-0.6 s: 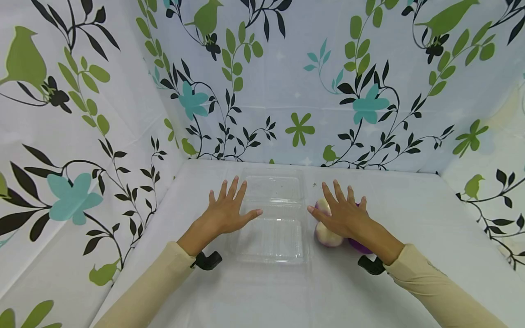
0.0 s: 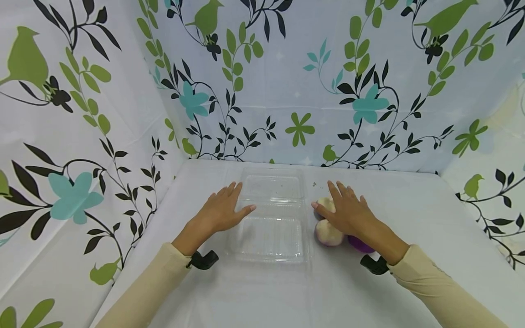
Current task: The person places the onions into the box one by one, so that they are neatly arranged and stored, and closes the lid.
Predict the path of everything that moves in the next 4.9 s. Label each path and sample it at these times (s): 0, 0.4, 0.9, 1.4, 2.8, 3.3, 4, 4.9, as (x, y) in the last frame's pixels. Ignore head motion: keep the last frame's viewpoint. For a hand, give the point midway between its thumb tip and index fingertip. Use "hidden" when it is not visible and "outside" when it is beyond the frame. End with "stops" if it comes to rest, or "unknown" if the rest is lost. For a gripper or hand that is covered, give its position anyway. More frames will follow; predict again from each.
dark purple onion: (362, 240) (362, 240) (362, 240) (362, 240) (362, 240) (362, 238) (364, 237) (338, 214)
left hand: (243, 195) (233, 201) (227, 217) (227, 223) stops
right hand: (317, 193) (327, 192) (343, 200) (362, 212) (364, 237) (363, 238) (364, 238) (340, 215)

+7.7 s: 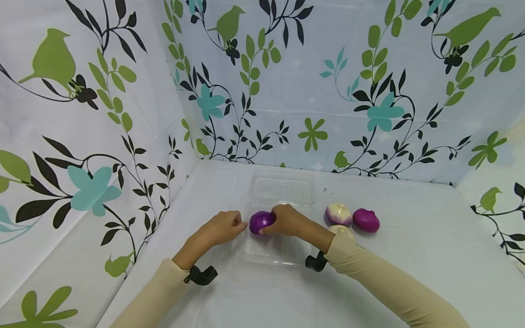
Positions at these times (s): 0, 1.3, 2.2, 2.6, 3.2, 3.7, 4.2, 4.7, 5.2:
cream onion with purple tinge: (340, 237) (340, 237) (340, 237) (340, 237) (340, 237) (341, 239) (341, 239) (342, 236) (335, 222)
right hand: (261, 226) (275, 212) (341, 202) (349, 227) (343, 240) (342, 239) (343, 239) (344, 237) (337, 224)

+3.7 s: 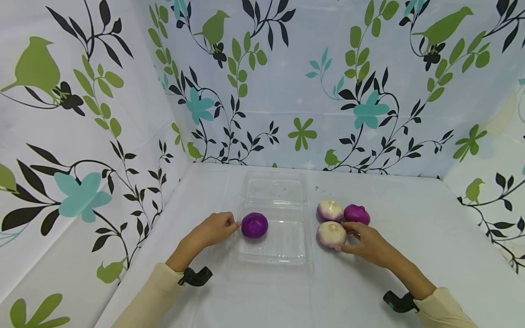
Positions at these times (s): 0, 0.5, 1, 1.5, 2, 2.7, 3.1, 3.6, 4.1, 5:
cream onion with purple tinge: (331, 235) (331, 235) (332, 232) (324, 219) (306, 216) (291, 218) (284, 221) (281, 223) stops
right hand: (333, 236) (334, 235) (335, 233) (327, 220) (309, 215) (294, 216) (286, 219) (281, 223) (281, 224) (289, 214)

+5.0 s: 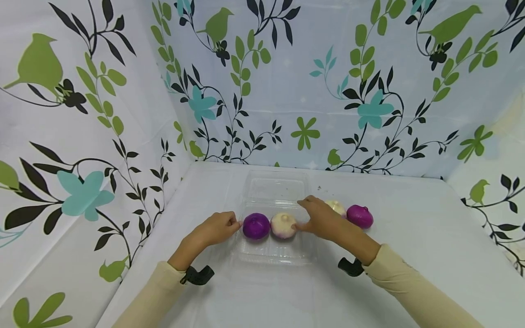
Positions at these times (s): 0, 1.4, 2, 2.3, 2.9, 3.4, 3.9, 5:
magenta onion: (359, 217) (359, 217) (360, 217) (360, 218) (361, 218) (364, 214) (357, 206) (299, 220)
right hand: (292, 214) (367, 207) (363, 216) (362, 217) (361, 217) (364, 213) (357, 206) (298, 220)

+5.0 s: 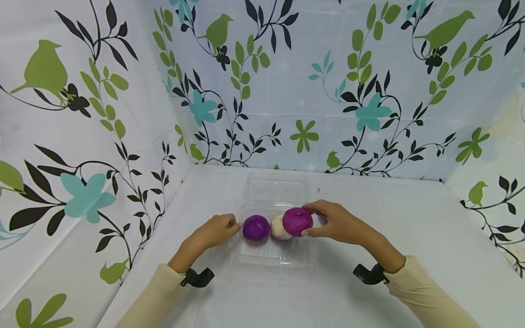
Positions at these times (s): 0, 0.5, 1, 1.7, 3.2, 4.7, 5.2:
magenta onion: (298, 221) (275, 234) (261, 242) (253, 241) stops
right hand: (298, 221) (273, 233) (260, 241) (251, 239) (283, 211) (333, 212) (332, 212)

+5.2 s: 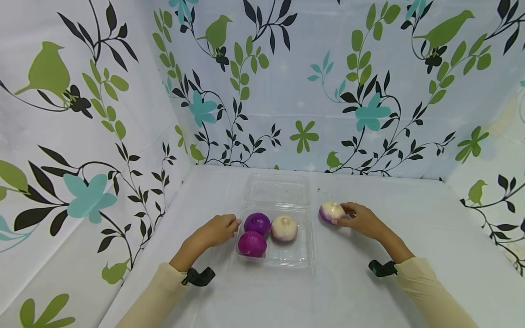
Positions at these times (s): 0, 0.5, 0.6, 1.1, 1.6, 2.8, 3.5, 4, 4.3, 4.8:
cream onion with purple base: (331, 214) (334, 211) (334, 211) (332, 210) (325, 212) (292, 239) (283, 245) stops
left hand: (235, 226) (234, 227) (234, 227) (234, 227) (234, 227) (234, 227) (234, 227) (234, 227) (231, 223) (233, 201)
right hand: (332, 213) (334, 211) (334, 210) (332, 210) (325, 212) (291, 238) (283, 245) (279, 243) (289, 230) (314, 195)

